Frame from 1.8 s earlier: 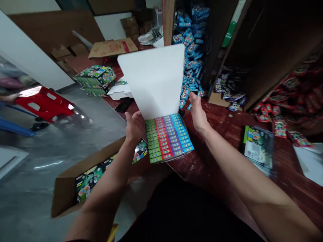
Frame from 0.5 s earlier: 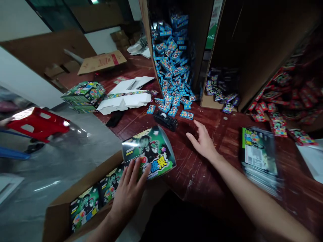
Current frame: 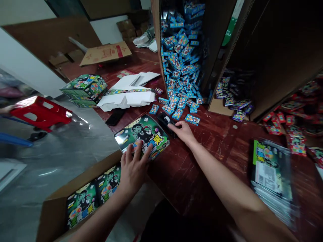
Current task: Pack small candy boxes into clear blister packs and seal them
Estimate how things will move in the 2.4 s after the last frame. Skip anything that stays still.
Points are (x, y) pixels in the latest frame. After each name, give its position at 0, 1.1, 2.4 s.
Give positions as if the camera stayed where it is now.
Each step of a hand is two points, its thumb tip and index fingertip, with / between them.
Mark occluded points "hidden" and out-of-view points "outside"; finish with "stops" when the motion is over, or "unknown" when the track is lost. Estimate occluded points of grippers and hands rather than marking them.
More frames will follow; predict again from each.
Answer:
filled green candy display box: (142, 138) (145, 137) (146, 146)
left hand: (146, 162)/(152, 147) (166, 163)/(157, 143) (134, 155)/(142, 156)
right hand: (170, 127)/(174, 126) (175, 154)/(174, 145) (165, 154)/(172, 147)

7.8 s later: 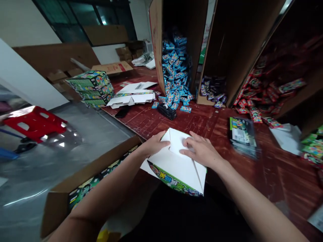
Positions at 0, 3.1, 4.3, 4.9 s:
empty display box with white interior: (178, 165) hidden (139, 97) (139, 97)
cardboard carton of purple candies: (225, 57) (225, 57) (262, 14) (256, 5)
right hand: (183, 153)/(186, 148) (248, 42)/(271, 16) outside outside

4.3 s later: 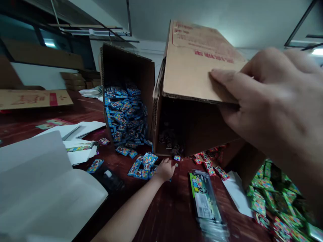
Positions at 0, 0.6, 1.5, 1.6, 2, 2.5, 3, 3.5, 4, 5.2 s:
cardboard carton of purple candies: (197, 97) (192, 98) (183, 99) (180, 97) (174, 125) stops
clear blister pack with printed card: hidden hidden hidden hidden hidden (209, 197) (212, 199) outside (177, 225) (151, 222)
left hand: (174, 166)/(173, 162) (167, 182)/(166, 172) (140, 144)/(147, 140) (141, 143)/(147, 140) (148, 139)/(149, 140) (168, 170)/(164, 163) (207, 203)/(203, 190) outside/(212, 234) (177, 221)/(177, 223) (180, 185)/(188, 179)
right hand: (226, 92)/(216, 79) (261, 134)/(228, 107) (189, 77)/(194, 71) (189, 80)/(197, 86) (209, 141)/(205, 128) (204, 180)/(201, 173) (209, 194)/(210, 187) (219, 233)/(221, 228) (183, 221)/(184, 212) (230, 238)/(224, 214)

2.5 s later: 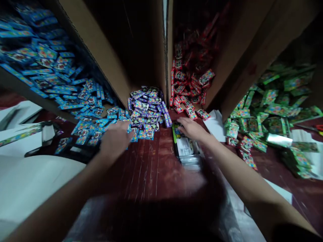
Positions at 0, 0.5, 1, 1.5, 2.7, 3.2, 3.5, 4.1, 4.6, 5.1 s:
clear blister pack with printed card: (185, 141) (187, 142) (174, 180) (152, 173) (129, 177) (129, 177) (129, 177) (129, 177) hidden hidden
small blue candy box: hidden hidden hidden hidden (153, 130) (183, 191) (191, 188) (199, 189) (195, 182) (195, 182)
small purple candy box: hidden hidden hidden hidden (194, 162) (205, 185) (206, 185) (208, 189) (206, 183) (206, 183)
small red candy box: hidden hidden hidden (250, 159) (250, 159) (250, 159) (250, 159) (250, 159) (250, 159) (248, 153)
left hand: (137, 132)/(133, 126) (183, 146)/(180, 137) (179, 187)/(182, 170) (151, 171)/(153, 171) (155, 140)/(163, 132) (185, 208)/(195, 176) (197, 201)/(197, 171) (205, 197)/(207, 170) (240, 156)/(241, 152) (256, 159)/(248, 145)
right hand: (180, 129)/(178, 123) (186, 139)/(187, 133) (187, 170)/(190, 165) (157, 169)/(160, 161) (197, 169)/(196, 152) (224, 196)/(205, 184) (212, 187)/(209, 171) (221, 201)/(211, 170) (286, 159)/(303, 152) outside/(320, 156)

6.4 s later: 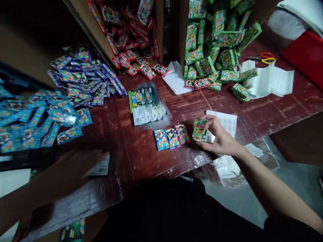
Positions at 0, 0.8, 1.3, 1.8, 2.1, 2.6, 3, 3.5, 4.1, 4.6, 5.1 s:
clear blister pack with printed card: (93, 165) (128, 161) (126, 163) (130, 160) (131, 161) (140, 157) (144, 155) (151, 151) (162, 133) (162, 144) (158, 140)
small blue candy box: (161, 139) (161, 139) (161, 139) (160, 143) (160, 152) hidden hidden hidden hidden hidden hidden
small purple candy box: (173, 137) (173, 137) (173, 137) (170, 143) (171, 151) (168, 151) hidden hidden hidden hidden hidden
small red candy box: (183, 134) (183, 134) (183, 134) (180, 140) (179, 143) (176, 150) (173, 145) hidden hidden hidden hidden
small green candy box: (200, 130) (189, 120) (182, 134) (174, 138) (174, 138) (176, 141) (176, 143) (172, 140) (173, 117) hidden hidden
left hand: (98, 173)/(109, 155) (134, 168)/(132, 145) (136, 145)/(138, 146) (139, 171)/(135, 147) (140, 171)/(138, 146) (149, 169)/(148, 143) (152, 166)/(152, 141) (157, 163)/(156, 139) (171, 145)/(159, 121) (160, 134)/(157, 125) (152, 124)/(153, 124)
right hand: (199, 143)/(201, 132) (200, 127)/(190, 115) (184, 143)/(182, 121) (162, 156)/(155, 136) (160, 165)/(154, 146) (173, 161)/(162, 142) (179, 162)/(167, 135) (180, 156)/(172, 134) (181, 139)/(178, 115) (174, 131)/(176, 120) (169, 128)/(167, 121)

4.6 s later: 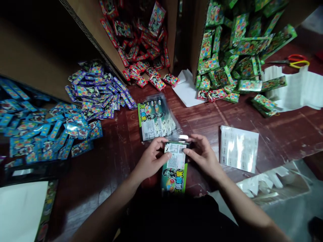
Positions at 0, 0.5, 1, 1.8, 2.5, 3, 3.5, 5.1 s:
clear blister pack with printed card: (175, 168) (171, 166) (171, 169) (201, 174) (189, 175) (181, 181) (151, 139) (199, 194)
left hand: (171, 154)/(169, 143) (163, 144)/(164, 142) (167, 148)/(167, 147) (223, 159)/(225, 159) (197, 153)/(197, 149) (186, 159)/(185, 152) (130, 152)/(115, 137) unknown
right hand: (187, 152)/(189, 138) (182, 150)/(180, 141) (179, 146)/(178, 147) (229, 125)/(226, 125) (224, 151)/(219, 124) (192, 156)/(193, 137) (188, 150)/(206, 126) (201, 170)/(218, 140)

